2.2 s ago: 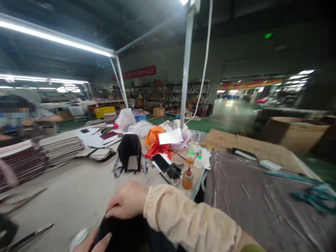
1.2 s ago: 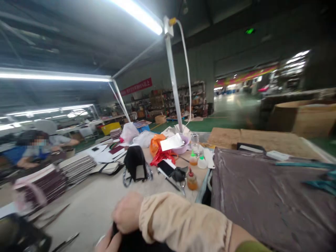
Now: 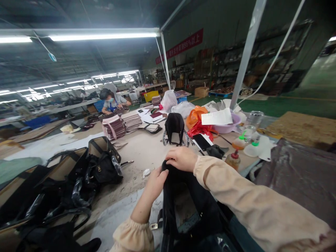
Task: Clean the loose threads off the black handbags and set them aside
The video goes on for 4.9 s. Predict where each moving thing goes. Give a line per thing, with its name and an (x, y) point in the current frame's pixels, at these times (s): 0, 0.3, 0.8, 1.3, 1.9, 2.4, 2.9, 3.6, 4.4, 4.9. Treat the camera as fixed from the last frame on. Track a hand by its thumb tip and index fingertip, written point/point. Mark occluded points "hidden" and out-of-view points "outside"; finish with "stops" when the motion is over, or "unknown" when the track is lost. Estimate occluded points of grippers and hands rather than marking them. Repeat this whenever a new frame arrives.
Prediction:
black handbag: (189, 213) (190, 212) (192, 209) (193, 209) (194, 207) (192, 207) (193, 207) (195, 204) stops
right hand: (167, 162)/(167, 161) (166, 162)/(168, 163) (169, 157)/(171, 159) (176, 163)/(166, 162) (172, 162)/(172, 162) (168, 160)/(171, 162) (172, 162)/(174, 163) (177, 166)/(169, 164) (178, 167)/(167, 162) (177, 165)/(176, 166)

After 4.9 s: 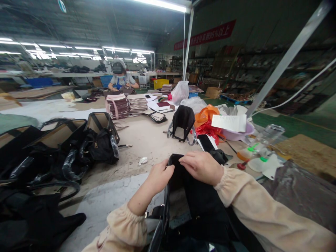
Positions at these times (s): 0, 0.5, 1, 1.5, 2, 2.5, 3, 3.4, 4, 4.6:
black handbag: (194, 209) (193, 207) (192, 207) (193, 206) (193, 206) (193, 206) (193, 206) (185, 204) (178, 203) (179, 206)
left hand: (172, 165)/(176, 165) (172, 165)/(176, 165) (172, 166)/(177, 165) (173, 165)/(177, 165) (172, 165)/(177, 165) (172, 165)/(177, 163) (172, 165)/(177, 162) (174, 163)/(175, 158) (173, 155)/(171, 158) (173, 148)/(173, 156)
right hand: (183, 163)/(180, 162) (174, 156)/(176, 155) (173, 159)/(175, 161) (182, 151)/(184, 156) (175, 154)/(174, 148) (178, 154)/(173, 155) (177, 155)/(174, 156) (191, 148)/(188, 149) (205, 167)/(201, 170) (198, 171)/(195, 177)

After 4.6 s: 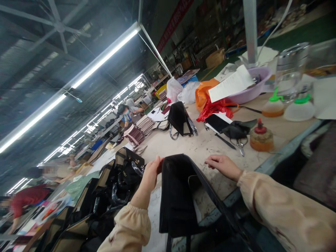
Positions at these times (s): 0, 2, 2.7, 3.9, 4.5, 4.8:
black handbag: (186, 203) (200, 205) (194, 240) (196, 240) (204, 232) (205, 227)
left hand: (160, 154)/(169, 159) (176, 180)/(170, 165) (185, 205)/(166, 182) (187, 184)/(190, 179) (188, 184)/(183, 162) (177, 184)/(183, 167)
right hand: (205, 160)/(208, 167) (192, 176)/(186, 161) (192, 222)/(183, 192) (199, 209)/(185, 182) (198, 191)/(189, 173) (193, 180)/(183, 169)

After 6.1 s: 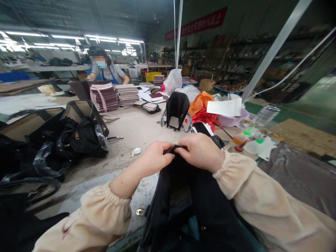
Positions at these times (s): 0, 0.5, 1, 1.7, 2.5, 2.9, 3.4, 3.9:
left hand: (172, 156)/(178, 158) (174, 153)/(177, 157) (180, 149)/(172, 157) (183, 158)/(183, 154) (183, 156)/(184, 151) (177, 156)/(184, 154) (178, 147)/(172, 153) (177, 136)/(171, 141)
right hand: (177, 148)/(184, 152) (180, 156)/(182, 154) (182, 156)/(184, 154) (184, 157)/(183, 154) stops

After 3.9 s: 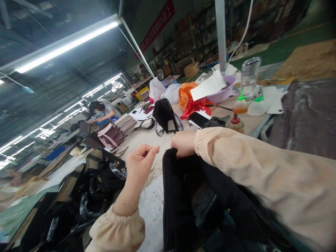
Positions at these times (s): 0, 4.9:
black handbag: (197, 202) (192, 191)
left hand: (158, 147)/(157, 152) (150, 184)/(171, 176)
right hand: (178, 157)/(177, 153) (219, 187)/(210, 175)

